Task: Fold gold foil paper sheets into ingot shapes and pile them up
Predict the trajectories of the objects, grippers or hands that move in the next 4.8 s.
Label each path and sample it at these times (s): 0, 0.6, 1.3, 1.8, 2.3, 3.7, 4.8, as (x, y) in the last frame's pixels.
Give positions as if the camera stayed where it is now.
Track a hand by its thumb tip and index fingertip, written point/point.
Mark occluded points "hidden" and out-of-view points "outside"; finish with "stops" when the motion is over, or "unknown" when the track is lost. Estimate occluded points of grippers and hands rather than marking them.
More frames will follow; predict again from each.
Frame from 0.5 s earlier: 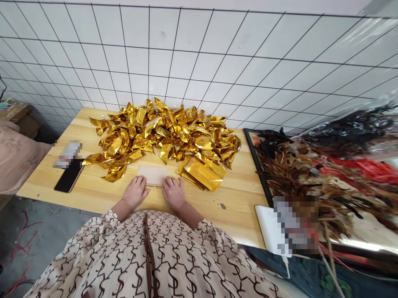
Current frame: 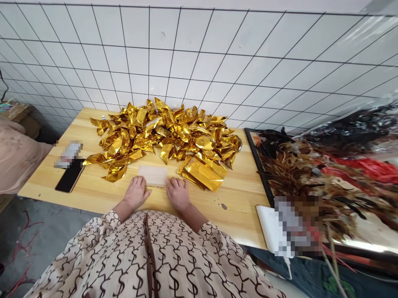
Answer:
left hand: (148, 189)/(147, 180) (156, 192)/(157, 182) (142, 188)/(142, 180) (152, 188)/(152, 182) (145, 179)/(146, 182) (142, 178)/(148, 170) (145, 181)/(151, 178)
right hand: (168, 188)/(164, 180) (162, 187)/(161, 179) (160, 187)/(159, 180) (160, 186)/(160, 180) (163, 178)/(164, 181) (163, 180)/(162, 170) (162, 182)/(153, 175)

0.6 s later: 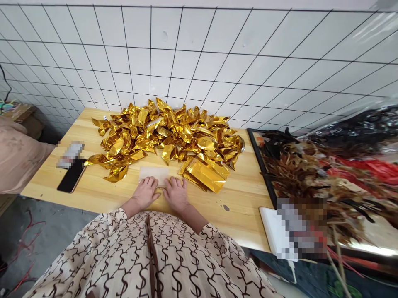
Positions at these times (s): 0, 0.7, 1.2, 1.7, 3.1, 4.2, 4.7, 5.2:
left hand: (158, 193)/(158, 182) (143, 188)/(143, 180) (153, 188)/(153, 183) (146, 180)/(147, 182) (143, 179)/(149, 170) (146, 181)/(152, 178) (152, 186)/(151, 177) (149, 190)/(148, 178)
right hand: (163, 188)/(163, 180) (161, 188)/(160, 180) (162, 187)/(161, 180) (165, 179)/(165, 181) (164, 180)/(163, 171) (163, 182)/(154, 175) (165, 183)/(158, 175) (167, 185)/(164, 176)

